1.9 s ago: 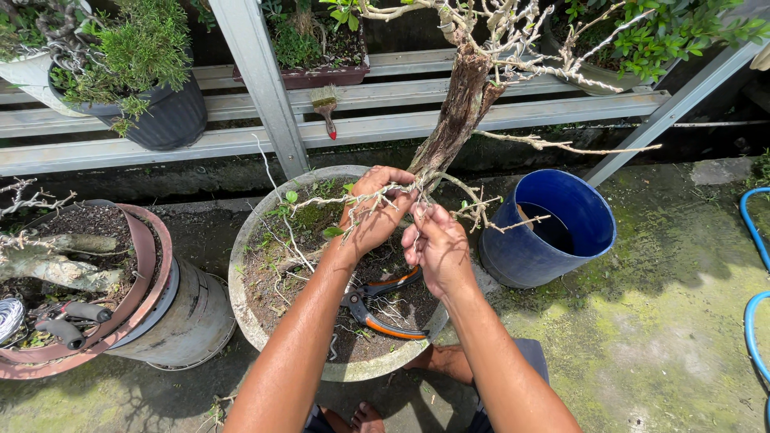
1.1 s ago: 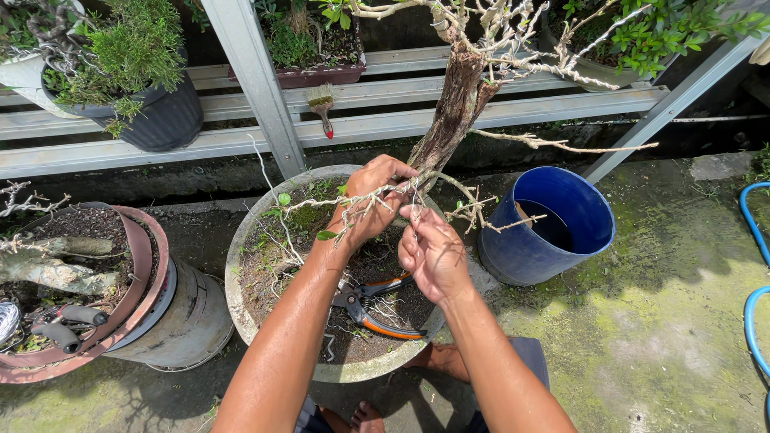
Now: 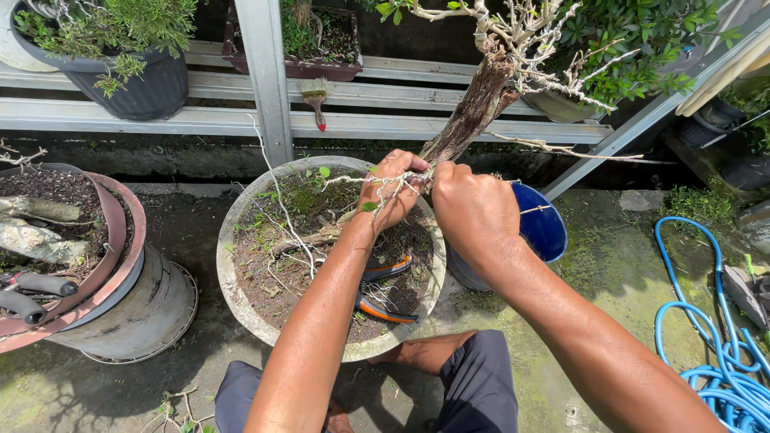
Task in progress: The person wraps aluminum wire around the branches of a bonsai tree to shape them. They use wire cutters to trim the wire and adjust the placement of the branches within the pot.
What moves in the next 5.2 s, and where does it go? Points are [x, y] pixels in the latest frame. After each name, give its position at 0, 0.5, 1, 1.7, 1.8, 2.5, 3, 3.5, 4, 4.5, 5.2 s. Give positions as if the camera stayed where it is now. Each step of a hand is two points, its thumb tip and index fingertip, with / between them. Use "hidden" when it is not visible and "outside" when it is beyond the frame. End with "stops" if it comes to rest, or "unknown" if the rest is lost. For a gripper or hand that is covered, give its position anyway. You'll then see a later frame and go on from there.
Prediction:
thin aluminum bonsai wire: [421, 178] [420, 177] [425, 177] [423, 190] [419, 192] [425, 183] [423, 178] [430, 179] [437, 190] [440, 189] [435, 193]
left hand: [419, 177]/[425, 168] [429, 179]/[429, 163] [434, 177]/[430, 164] [429, 181]/[428, 167] [429, 181]/[428, 168] [428, 180]/[430, 165] [427, 178]/[431, 164] [434, 182]/[431, 165] [438, 184]/[432, 169] [437, 178]/[430, 168] [442, 186]/[427, 172]
right hand: [453, 186]/[452, 185] [451, 211]/[441, 183] [444, 232]/[452, 181] [432, 209]/[427, 200] [425, 218]/[420, 208] [437, 220]/[435, 202] [445, 198]/[445, 187] [466, 193]/[467, 191] [462, 219]/[463, 213] [450, 208]/[459, 200] [435, 211]/[435, 215]

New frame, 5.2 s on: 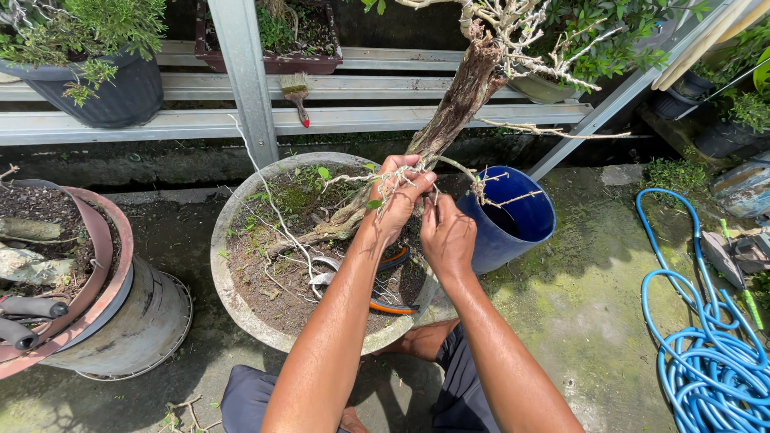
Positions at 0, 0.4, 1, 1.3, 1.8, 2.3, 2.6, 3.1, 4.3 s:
left hand: [434, 175]/[418, 162] [432, 175]/[419, 159] [429, 174]/[418, 159] [430, 180]/[417, 159] [435, 182]/[419, 158] [435, 183]/[418, 159] [433, 179]/[418, 157] [430, 183]/[417, 160] [429, 192]/[426, 194]
right hand: [428, 201]/[429, 205] [426, 209]/[423, 208] [451, 196]/[450, 200] [434, 208]/[433, 213] [416, 214]/[413, 219] [422, 204]/[419, 206] [430, 198]/[428, 199] [450, 193]/[448, 201] [426, 203]/[422, 213]

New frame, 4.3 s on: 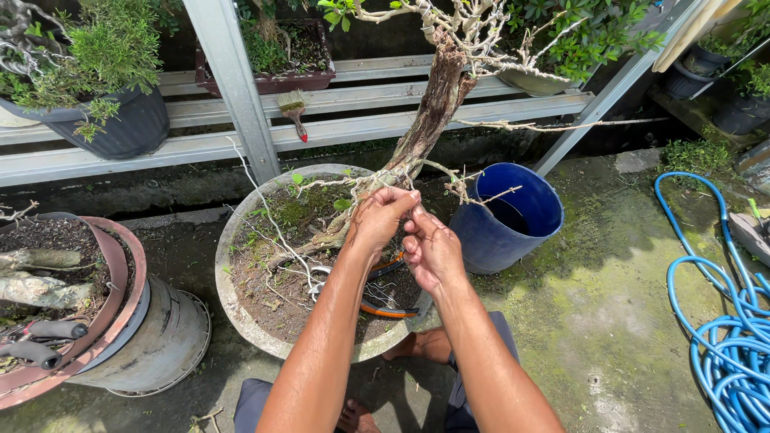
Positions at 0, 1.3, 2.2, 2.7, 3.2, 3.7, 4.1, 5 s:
thin aluminum bonsai wire: [409, 192] [408, 189] [416, 180] [419, 179] [421, 180] [417, 179] [413, 180] [380, 181]
left hand: [419, 196]/[417, 197] [416, 199]/[414, 199] [400, 178]/[409, 156] [410, 179]/[411, 170] [411, 175]/[412, 173] [410, 176]/[411, 175] [408, 176]/[408, 173] [369, 205]/[360, 186]
right hand: [415, 207]/[413, 216] [453, 305]/[453, 314] [417, 183]/[402, 190] [416, 188]/[407, 189] [421, 186]/[413, 185] [413, 188]/[399, 191] [410, 188]/[400, 194] [432, 242]/[421, 247]

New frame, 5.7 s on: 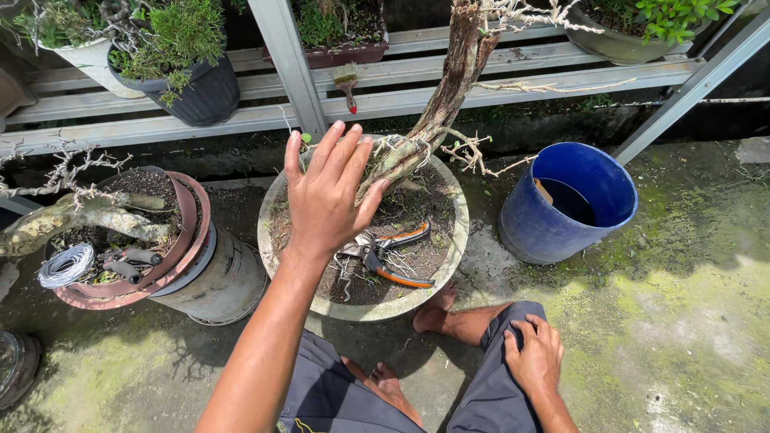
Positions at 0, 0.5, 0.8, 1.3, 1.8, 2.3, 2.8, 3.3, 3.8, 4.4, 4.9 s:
left hand: [385, 179]/[369, 141] [375, 188]/[365, 158] [375, 196]/[365, 164] [375, 197]/[367, 165] [405, 108]/[357, 136] [414, 117]/[375, 145] [416, 123]/[375, 141] [417, 115]/[373, 141] [409, 97]/[360, 125] [266, 219]/[237, 170] [354, 376]/[340, 365]

